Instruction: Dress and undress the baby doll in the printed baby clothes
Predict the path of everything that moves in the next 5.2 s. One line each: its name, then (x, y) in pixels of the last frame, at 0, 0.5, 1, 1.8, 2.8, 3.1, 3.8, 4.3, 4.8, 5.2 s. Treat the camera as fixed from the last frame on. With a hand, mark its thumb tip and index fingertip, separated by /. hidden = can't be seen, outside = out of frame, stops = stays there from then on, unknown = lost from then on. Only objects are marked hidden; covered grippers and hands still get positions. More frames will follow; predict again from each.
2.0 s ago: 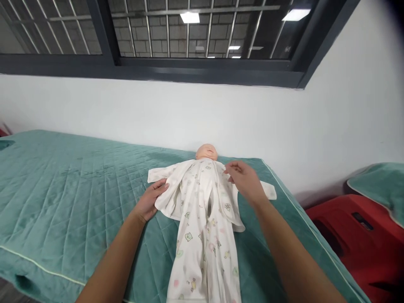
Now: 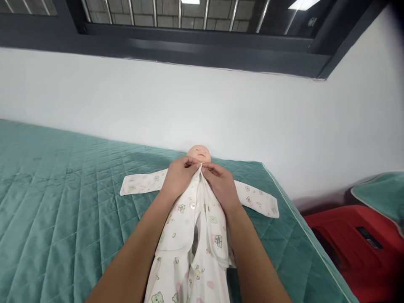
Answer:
white printed baby shirt: (199, 202) (198, 204) (198, 204) (198, 203) (193, 209) (196, 207) (195, 208) stops
left hand: (199, 163)/(200, 166) (197, 167)/(198, 165) (194, 171)/(198, 165) (193, 169)/(202, 167) (195, 185)/(197, 184) (195, 184)/(196, 186) (195, 183)/(196, 185) (196, 185)/(194, 186) (196, 187)/(196, 187) (194, 188)/(197, 185)
right hand: (204, 168)/(201, 165) (202, 170)/(200, 168) (202, 173)/(201, 171) (206, 171)/(200, 172) (197, 189)/(205, 189) (203, 187)/(206, 187) (203, 188)/(203, 185) (196, 190)/(198, 187) (195, 193)/(197, 189) (195, 193)/(195, 182)

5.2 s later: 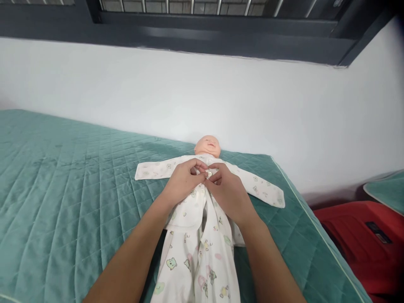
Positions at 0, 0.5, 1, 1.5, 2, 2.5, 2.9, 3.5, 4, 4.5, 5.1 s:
left hand: (206, 174)/(208, 171) (204, 176)/(202, 180) (210, 193)/(205, 194) (212, 191)/(210, 190) (213, 193)/(211, 191) (214, 193)/(208, 196) (206, 200)/(207, 194) (204, 199)/(208, 196) (201, 198)/(205, 190) (205, 194)/(207, 188) (205, 196)/(210, 191)
right hand: (206, 178)/(207, 169) (215, 193)/(223, 194) (217, 193)/(232, 203) (213, 185)/(220, 199) (214, 185)/(214, 203) (215, 182)/(217, 198) stops

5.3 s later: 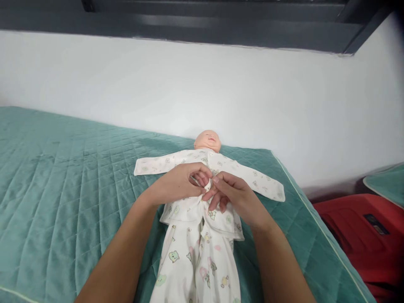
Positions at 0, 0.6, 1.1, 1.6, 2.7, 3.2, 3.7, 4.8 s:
left hand: (203, 190)/(212, 182) (206, 187)/(215, 173) (208, 191)/(217, 177) (202, 185)/(206, 173) (141, 171)/(144, 158) (135, 167)/(141, 158) (136, 168)/(139, 162) (160, 224)/(160, 226)
right hand: (214, 175)/(215, 190) (211, 178)/(213, 188) (205, 191)/(213, 189) (223, 177)/(228, 178) (254, 185)/(257, 172) (265, 187)/(270, 181) (264, 186)/(270, 180) (247, 251)/(236, 222)

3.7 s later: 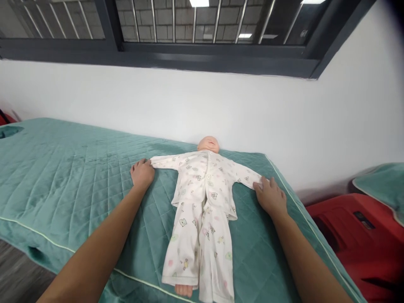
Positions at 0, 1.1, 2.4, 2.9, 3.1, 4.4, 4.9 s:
white printed baby shirt: (206, 178) (204, 180) (204, 180) (204, 180) (204, 180) (209, 165) (207, 166)
white printed baby pants: (201, 244) (201, 244) (201, 244) (204, 238) (204, 240) (203, 223) (203, 223)
left hand: (150, 167)/(153, 163) (172, 205)/(172, 208) (171, 299)/(177, 283) (204, 298)/(212, 287) outside/(209, 299) (193, 158)/(196, 159) (183, 173)/(184, 169)
right hand: (257, 182)/(263, 177) (238, 222)/(231, 202) outside/(220, 269) outside outside (227, 164)/(224, 161) (242, 170)/(242, 169)

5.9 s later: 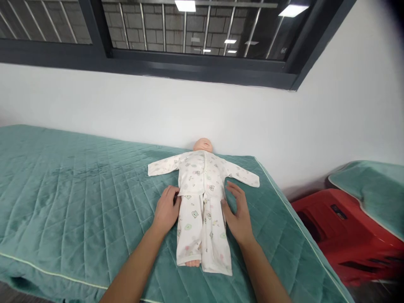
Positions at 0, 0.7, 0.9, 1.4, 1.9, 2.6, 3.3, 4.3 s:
white printed baby pants: (202, 231) (202, 231) (202, 231) (202, 231) (202, 231) (203, 229) (202, 222) (202, 222)
left hand: (179, 196)/(183, 195) (180, 200)/(183, 194) (183, 196)/(185, 193) (182, 198)/(184, 198) (176, 201)/(179, 200) (191, 268)/(192, 260) (92, 259)/(94, 251) unknown
right hand: (224, 200)/(227, 187) (220, 203)/(217, 202) (213, 200)/(212, 193) (210, 193)/(201, 190) (213, 206)/(206, 202) (220, 275)/(212, 271) outside/(243, 299) unknown

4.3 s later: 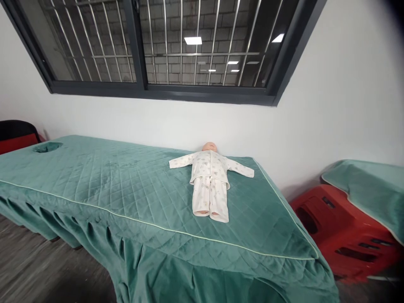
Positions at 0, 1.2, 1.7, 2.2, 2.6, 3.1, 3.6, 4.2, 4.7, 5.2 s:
bundle of white baby clothes with teal print: hidden (203, 241) (265, 191) (260, 194) stops

